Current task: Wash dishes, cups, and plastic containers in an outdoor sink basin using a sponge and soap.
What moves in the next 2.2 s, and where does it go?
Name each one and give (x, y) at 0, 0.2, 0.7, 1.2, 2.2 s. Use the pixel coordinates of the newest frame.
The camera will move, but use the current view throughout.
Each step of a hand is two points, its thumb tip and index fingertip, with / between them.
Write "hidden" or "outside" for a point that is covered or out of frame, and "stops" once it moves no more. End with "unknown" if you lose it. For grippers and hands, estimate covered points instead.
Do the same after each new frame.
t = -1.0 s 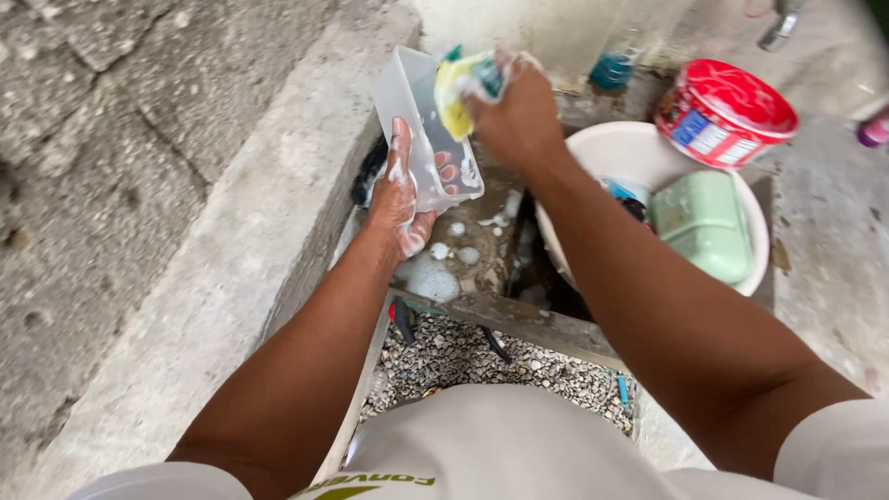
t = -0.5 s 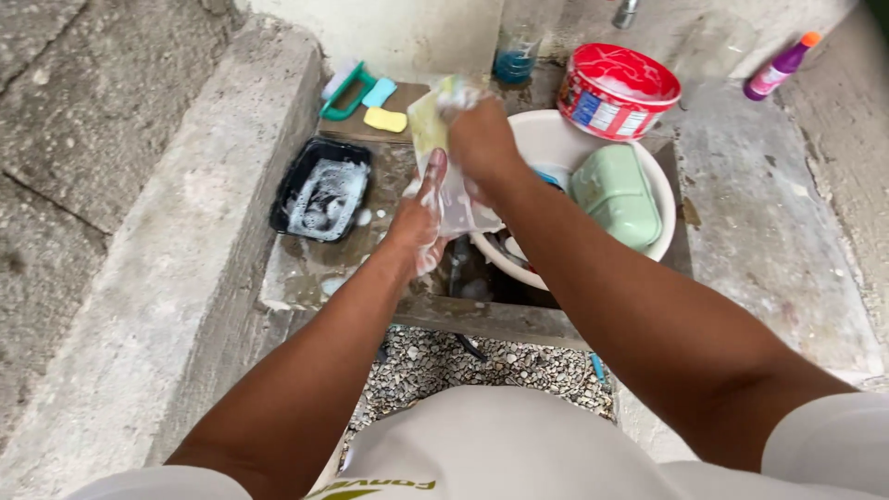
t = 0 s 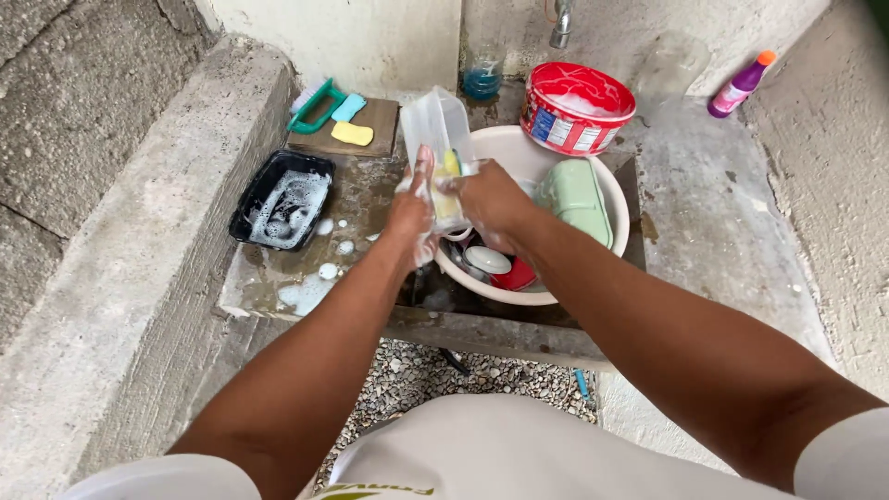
clear rectangular plastic container: (439, 156) (467, 169) (468, 155) (462, 145) (432, 124)
yellow and green soapy sponge: (447, 183) (458, 138) (479, 195) (463, 208) (443, 170)
left hand: (424, 157)/(423, 165) (458, 177)/(458, 169) (444, 147)/(472, 158) (429, 134)/(461, 148) (399, 104)/(424, 137)
right hand: (443, 172)/(443, 176) (464, 155)/(462, 160) (483, 213)/(480, 206) (461, 226)/(472, 217) (449, 196)/(439, 184)

